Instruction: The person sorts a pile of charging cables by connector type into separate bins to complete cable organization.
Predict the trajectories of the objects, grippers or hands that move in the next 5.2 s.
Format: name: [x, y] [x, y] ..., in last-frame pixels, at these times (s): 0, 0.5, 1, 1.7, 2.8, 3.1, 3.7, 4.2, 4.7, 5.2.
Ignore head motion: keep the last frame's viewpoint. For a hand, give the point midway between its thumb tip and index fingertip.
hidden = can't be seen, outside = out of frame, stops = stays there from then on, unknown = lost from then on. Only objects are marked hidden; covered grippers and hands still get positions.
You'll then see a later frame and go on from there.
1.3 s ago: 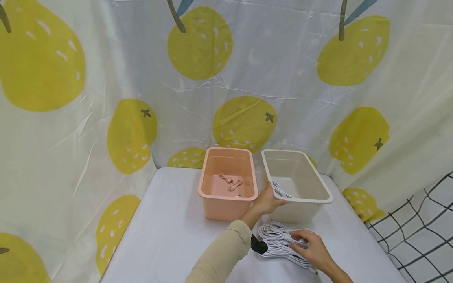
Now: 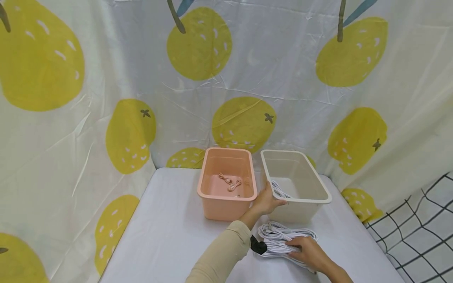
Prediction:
coiled white charging cable: [285, 240] [287, 238] [294, 229] [303, 205] [298, 157] [291, 188] stops
right hand: [292, 253] [298, 244] [308, 234] [315, 209] [306, 162] [310, 159] [306, 159] [306, 161] [308, 169] [306, 181]

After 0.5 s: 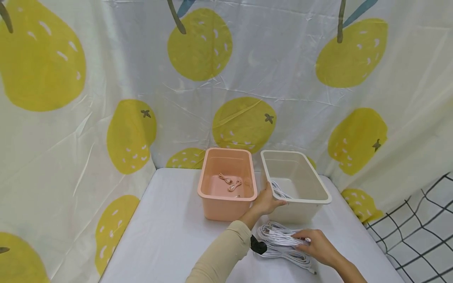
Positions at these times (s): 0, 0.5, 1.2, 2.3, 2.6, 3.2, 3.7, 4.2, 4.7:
coiled white charging cable: [287, 238] [294, 230] [303, 205] [298, 157] [291, 189] stops
right hand: [298, 244] [308, 234] [315, 210] [306, 163] [311, 159] [306, 159] [306, 162] [308, 170] [307, 181]

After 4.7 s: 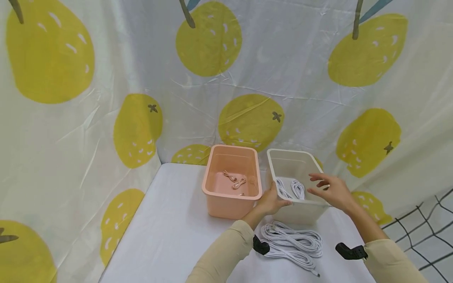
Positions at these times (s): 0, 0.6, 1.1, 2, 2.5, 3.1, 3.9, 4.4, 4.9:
coiled white charging cable: [294, 237] [294, 237] [294, 237] [287, 237] [291, 234] [306, 222] [313, 182] [307, 167] [301, 158]
right hand: [314, 183] [309, 211] [299, 232] [294, 241] [302, 238] [320, 227] [328, 189] [321, 173] [314, 163]

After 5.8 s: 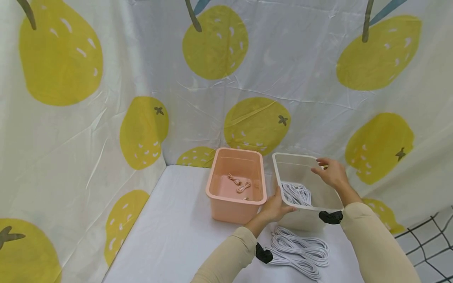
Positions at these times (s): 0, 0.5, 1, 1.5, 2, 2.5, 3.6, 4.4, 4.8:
coiled white charging cable: [299, 249] [299, 249] [299, 249] [299, 249] [299, 249] [299, 249] [293, 246] [296, 240] [301, 235]
right hand: [320, 164] [319, 166] [321, 172] [324, 181] [320, 200] [315, 220] [302, 252] [308, 246] [313, 241]

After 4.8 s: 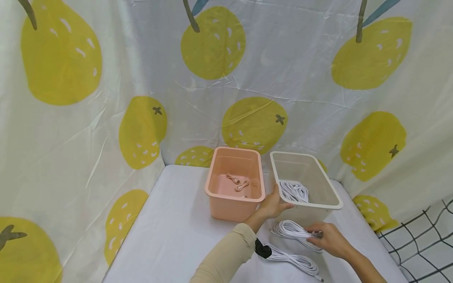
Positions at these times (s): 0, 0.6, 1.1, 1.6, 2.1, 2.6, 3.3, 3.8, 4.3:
coiled white charging cable: [299, 231] [309, 222] [310, 215] [313, 205] [317, 190] [312, 179] [309, 157] [296, 193] [296, 193]
right hand: [311, 237] [321, 228] [321, 221] [325, 211] [327, 197] [324, 186] [319, 164] [321, 160] [318, 162]

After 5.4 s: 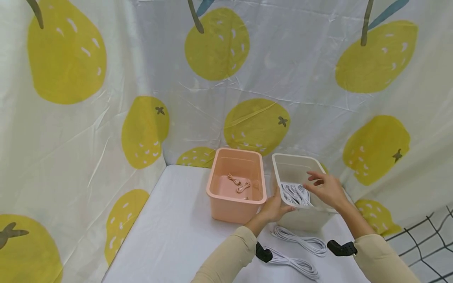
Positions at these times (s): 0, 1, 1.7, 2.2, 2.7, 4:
coiled white charging cable: [294, 263] [294, 263] [294, 263] [290, 261] [287, 258] [307, 234]
right hand: [311, 179] [304, 219] [296, 245] [291, 265] [292, 263] [317, 241]

